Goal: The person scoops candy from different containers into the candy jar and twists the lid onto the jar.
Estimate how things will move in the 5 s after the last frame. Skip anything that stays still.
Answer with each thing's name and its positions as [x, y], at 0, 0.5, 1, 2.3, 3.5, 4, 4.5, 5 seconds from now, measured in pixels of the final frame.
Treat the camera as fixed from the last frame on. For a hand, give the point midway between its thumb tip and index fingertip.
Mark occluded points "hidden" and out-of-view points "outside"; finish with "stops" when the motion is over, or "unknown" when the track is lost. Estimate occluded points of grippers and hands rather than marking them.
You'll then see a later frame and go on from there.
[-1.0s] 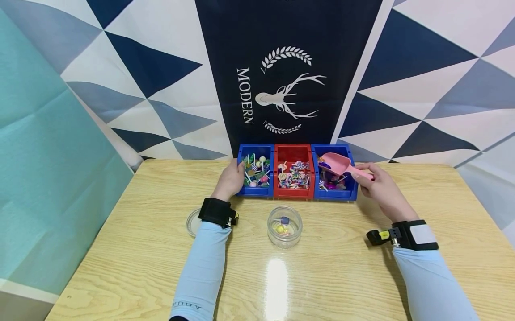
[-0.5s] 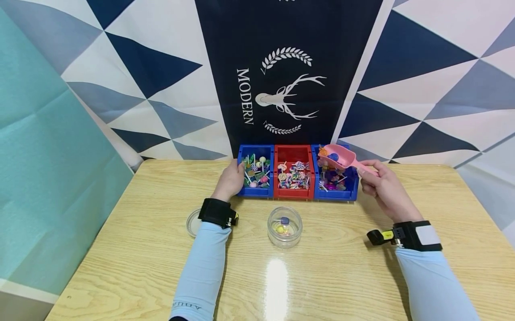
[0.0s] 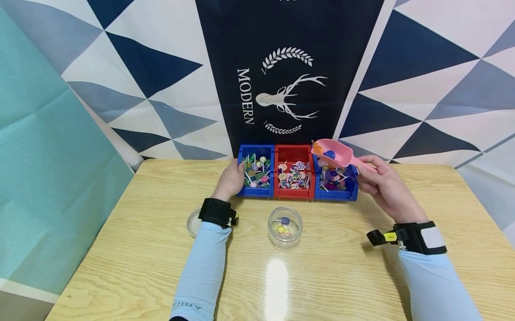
pink plastic scoop: [338, 154] [319, 184] [311, 208] [306, 210] [345, 165] [343, 167] [338, 164] [336, 168]
scoopful of orange, blue and purple candies: [324, 152] [307, 187] [300, 214] [282, 222] [288, 223] stops
right hand: [366, 165] [349, 187] [339, 203] [331, 207] [366, 167] [365, 169] [361, 173] [351, 178]

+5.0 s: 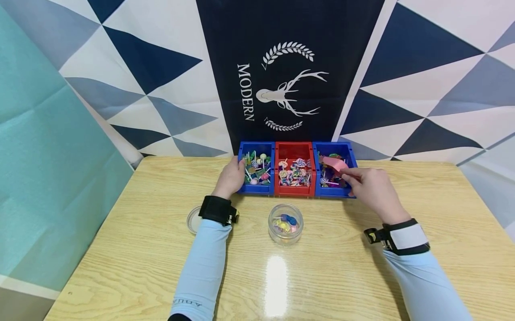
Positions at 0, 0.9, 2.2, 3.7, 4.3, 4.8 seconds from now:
pink plastic scoop: [337, 165] [335, 168] [335, 168] [336, 163] [339, 163] [344, 155]
scoopful of purple and orange candies: hidden hidden hidden [325, 163] [328, 165] [332, 153]
right hand: [352, 175] [356, 168] [355, 168] [360, 165] [366, 166] [374, 157]

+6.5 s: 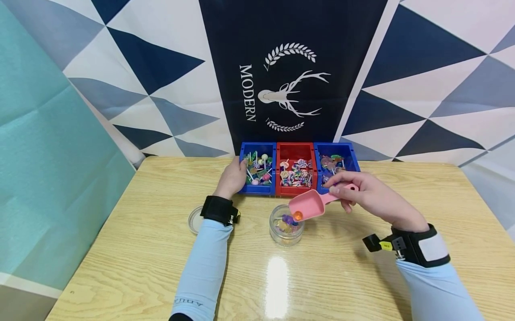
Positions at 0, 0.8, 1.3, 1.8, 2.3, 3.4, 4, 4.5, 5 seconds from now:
pink plastic scoop: [311, 204] [337, 161] [341, 158] [334, 164] [333, 166] [337, 166] [335, 170] [339, 165] [341, 164]
scoopful of purple and orange candies: [292, 218] [289, 229] stops
right hand: [339, 190] [363, 162] [362, 170] [350, 175] [354, 167] [363, 164] [361, 166] [369, 163] [372, 161]

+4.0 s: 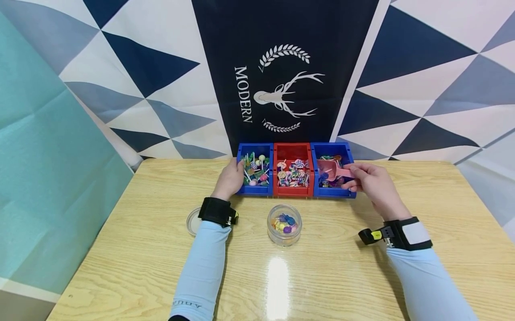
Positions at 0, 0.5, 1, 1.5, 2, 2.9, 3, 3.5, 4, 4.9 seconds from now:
pink plastic scoop: [332, 169] [335, 165] [338, 163] [335, 163] [339, 160] [338, 154] [334, 155] [317, 172] [306, 197] [305, 199]
scoopful of blue, orange and pink candies: hidden [323, 167] [322, 165] [322, 164] [324, 160] [328, 154] [325, 155] [306, 176] [298, 204] [284, 217]
right hand: [357, 165] [365, 162] [368, 161] [365, 161] [370, 160] [373, 156] [370, 155] [351, 161] [336, 175] [335, 178]

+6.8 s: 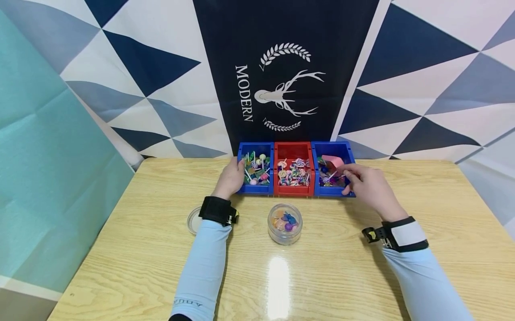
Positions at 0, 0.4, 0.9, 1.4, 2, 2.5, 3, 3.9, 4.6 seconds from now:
pink plastic scoop: [334, 164] [332, 165] [331, 165] [331, 165] [331, 163] [336, 159] [332, 160] [337, 157] [343, 153]
scoopful of orange and dark blue candies: hidden hidden hidden hidden [323, 163] [323, 160] [322, 159] [322, 158] [330, 149]
right hand: [351, 172] [350, 167] [353, 165] [354, 165] [358, 162] [369, 159] [355, 163] [367, 160] [380, 158]

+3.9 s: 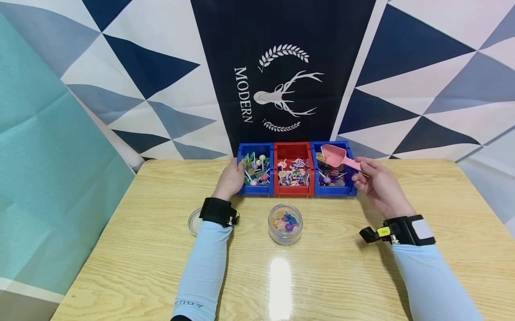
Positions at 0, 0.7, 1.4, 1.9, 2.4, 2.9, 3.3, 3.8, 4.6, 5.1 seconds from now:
pink plastic scoop: [336, 157] [343, 153] [323, 167] [306, 197] [304, 202] [306, 194] [334, 156] [337, 156] [331, 165] [332, 164]
scoopful of orange and dark blue candies: [322, 158] [329, 149] [322, 170] [304, 201] [283, 224] [283, 223] hidden hidden hidden hidden
right hand: [366, 160] [380, 157] [361, 158] [336, 173] [331, 178] [338, 172] [361, 156] [356, 171] [348, 167] [348, 169]

